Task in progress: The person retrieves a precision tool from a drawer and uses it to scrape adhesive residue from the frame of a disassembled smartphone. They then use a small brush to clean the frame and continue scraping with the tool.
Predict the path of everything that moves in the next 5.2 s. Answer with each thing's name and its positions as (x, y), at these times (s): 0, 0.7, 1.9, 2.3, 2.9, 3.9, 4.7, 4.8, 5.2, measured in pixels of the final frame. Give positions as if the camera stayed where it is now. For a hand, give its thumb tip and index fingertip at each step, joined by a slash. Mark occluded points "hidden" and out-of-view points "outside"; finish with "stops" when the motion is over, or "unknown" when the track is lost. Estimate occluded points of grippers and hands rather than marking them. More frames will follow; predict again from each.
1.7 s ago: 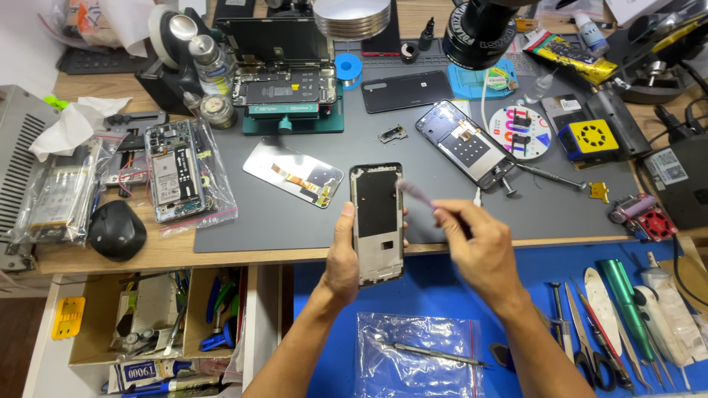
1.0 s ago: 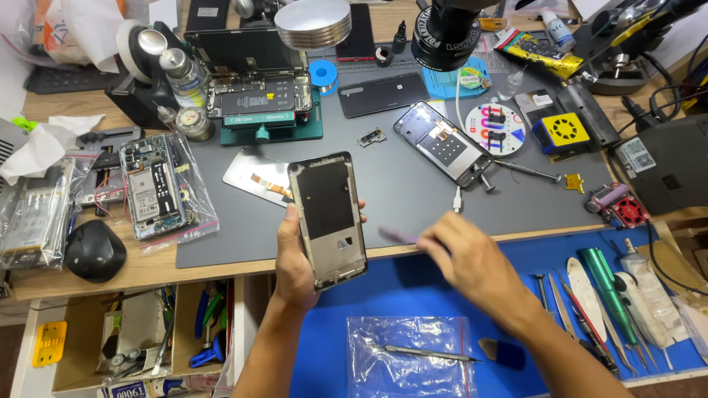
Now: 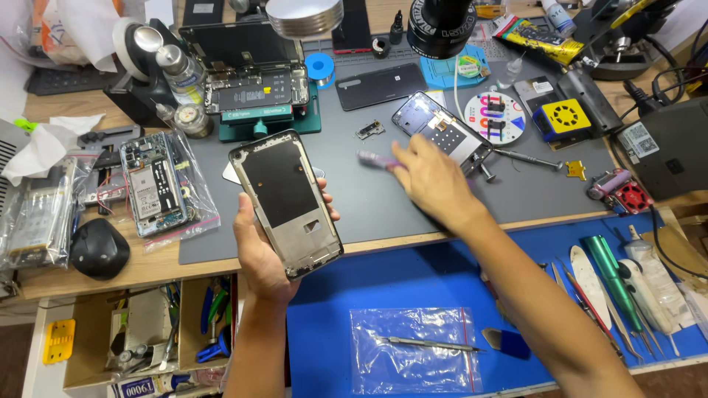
black and silver smartphone frame: (287, 205) (263, 199) (368, 231) (366, 230) (368, 229) (340, 221) (334, 217) stops
purple toothbrush: (396, 166) (407, 292) (440, 223) (451, 212) (437, 317) stops
silver precision knife: (433, 344) (433, 344) (433, 344) (433, 344) (433, 344) (433, 344) (416, 339) (414, 345) (443, 287)
left hand: (240, 194)/(304, 170) (217, 196)/(280, 162) (332, 209)/(388, 202) (329, 206)/(391, 202) (340, 218)/(388, 201) (306, 206)/(357, 193) (303, 210)/(347, 189) (301, 208)/(349, 190) (302, 203)/(351, 188)
right hand: (393, 174)/(394, 155) (417, 273)/(374, 249) (435, 237)/(431, 236) (447, 221)/(443, 216) (401, 237)/(408, 224) (422, 317)/(429, 316) (402, 342)/(406, 330) (400, 356)/(406, 336) (445, 300)/(436, 290)

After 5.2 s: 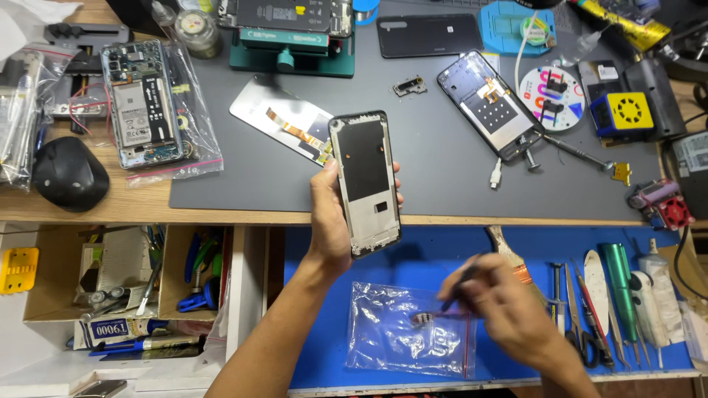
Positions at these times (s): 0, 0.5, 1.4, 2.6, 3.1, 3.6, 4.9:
black and silver smartphone frame: (365, 182) (371, 189) (381, 194) stops
silver precision knife: (465, 279) (510, 205) (474, 171) (474, 267) (493, 278) (480, 183) (486, 289)
left hand: (330, 161)/(388, 154) (395, 181)/(403, 174) (400, 185)/(397, 209) (391, 188)/(398, 202) (395, 186)/(407, 189) (400, 183)/(397, 204) (394, 186)/(406, 189)
right hand: (465, 292)/(456, 279) (465, 193)/(462, 181) (421, 143)/(414, 128) (425, 226)/(418, 215) (435, 243)/(431, 224) (417, 150)/(414, 132) (427, 248)/(421, 235)

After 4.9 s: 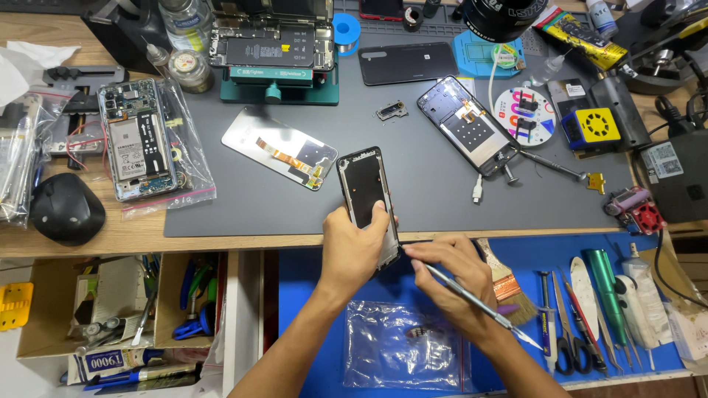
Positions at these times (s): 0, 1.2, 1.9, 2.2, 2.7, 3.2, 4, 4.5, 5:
purple toothbrush: (448, 325) (448, 325) (448, 325) (448, 325) (448, 325) (448, 325) (448, 325) (448, 325) (462, 321)
silver precision knife: (472, 300) (462, 193) (475, 299) (494, 236) (464, 189) (474, 238) (452, 230) (458, 206) (459, 201)
left hand: (380, 204)/(391, 206) (381, 202)/(381, 225) (380, 206)/(392, 208) (383, 204)/(385, 219) (383, 204)/(383, 225) (378, 206)/(380, 225) (387, 198)/(394, 195) (378, 200)/(385, 193) (382, 209)/(392, 201)
right hand: (414, 263)/(408, 250) (398, 165)/(393, 153) (416, 265)/(407, 256) (422, 211)/(417, 197) (398, 162)/(395, 150) (405, 210)/(397, 202) (420, 194)/(412, 185) (481, 192)/(465, 170) (466, 326)/(460, 315)

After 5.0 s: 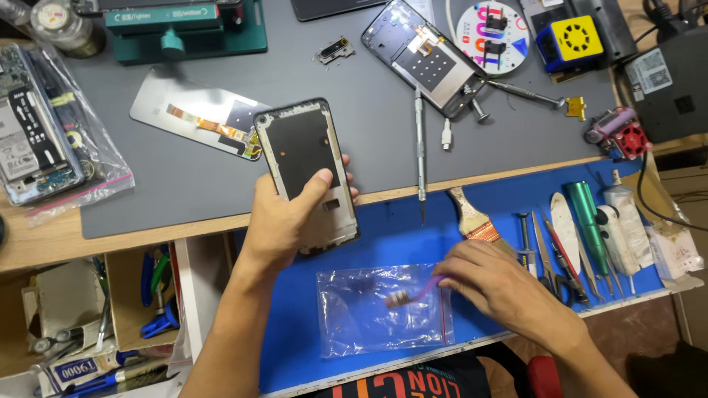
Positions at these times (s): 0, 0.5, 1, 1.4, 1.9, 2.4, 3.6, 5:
black and silver smartphone frame: (306, 176) (337, 207) (333, 201) (308, 182) (297, 202) (299, 206) (281, 195) (273, 178)
purple toothbrush: (437, 281) (421, 245) (411, 263) (412, 306) (412, 321) stops
silver precision knife: (420, 149) (420, 149) (420, 149) (420, 149) (420, 149) (420, 149) (411, 164) (402, 231)
left hand: (330, 173)/(344, 161) (347, 199)/(373, 203) (345, 189)/(371, 196) (309, 165)/(341, 160) (314, 184)/(334, 180) (299, 195)/(325, 178) (291, 178)/(305, 161) (281, 164)/(283, 207)
right hand: (442, 285)/(437, 274) (437, 245)/(431, 230) (432, 259)/(425, 243) (415, 302)/(413, 292) (334, 191)/(352, 211) (349, 221)/(349, 229) (420, 182)/(422, 163) (390, 237)/(380, 200)

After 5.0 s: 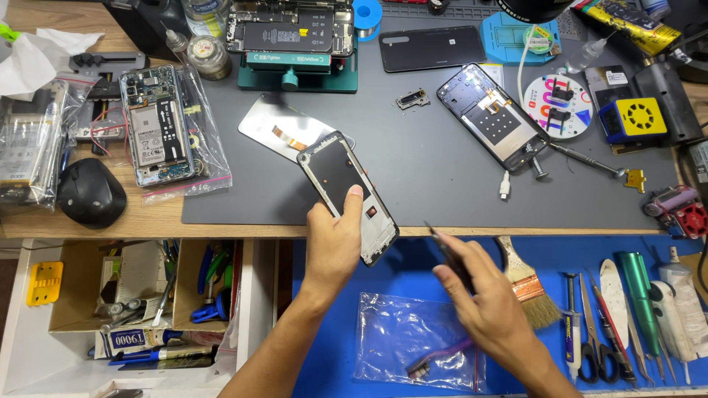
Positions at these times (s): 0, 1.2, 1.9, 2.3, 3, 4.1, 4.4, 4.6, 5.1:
silver precision knife: (456, 265) hidden hidden hidden hidden (487, 253) hidden hidden hidden
left hand: (356, 187)/(353, 225) (361, 189)/(351, 230) (363, 190)/(357, 227) (364, 189)/(355, 226) (364, 190)/(366, 210) (360, 191)/(375, 198) (360, 191)/(372, 208) (360, 195)/(369, 212) (359, 196)/(366, 213)
right hand: (443, 268)/(437, 233) (416, 264)/(399, 219) (400, 247)/(389, 203) (397, 238)/(383, 193) (376, 196)/(355, 149) (450, 250)/(405, 232) (410, 171)/(378, 142) (371, 150)/(359, 140) (366, 141)/(361, 140)

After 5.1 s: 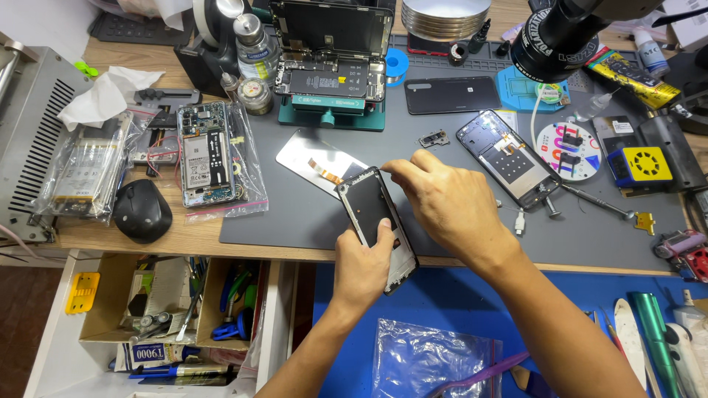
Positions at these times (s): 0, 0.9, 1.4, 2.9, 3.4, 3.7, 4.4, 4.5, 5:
black and silver smartphone frame: (377, 229) (366, 225) (382, 232) (384, 232) (383, 230) (389, 193) (384, 200) (385, 201) (387, 209)
silver precision knife: hidden (457, 217) (440, 206) (507, 309) (503, 309) (497, 266) (494, 256) (495, 259) (492, 291)
left hand: (383, 224)/(389, 240) (376, 217)/(390, 224) (396, 222)/(401, 235) (392, 223)/(400, 238) (394, 221)/(409, 223) (397, 188)/(400, 185) (392, 191)/(392, 190) (394, 194)/(392, 190) (396, 210)/(398, 193)
right hand: (397, 176)/(390, 174) (440, 213)/(431, 199) (421, 198)/(407, 184) (438, 286)/(429, 269) (442, 286)/(428, 267) (441, 242)/(434, 232) (429, 232)/(428, 233) (429, 234)/(427, 235) (422, 262)/(423, 260)

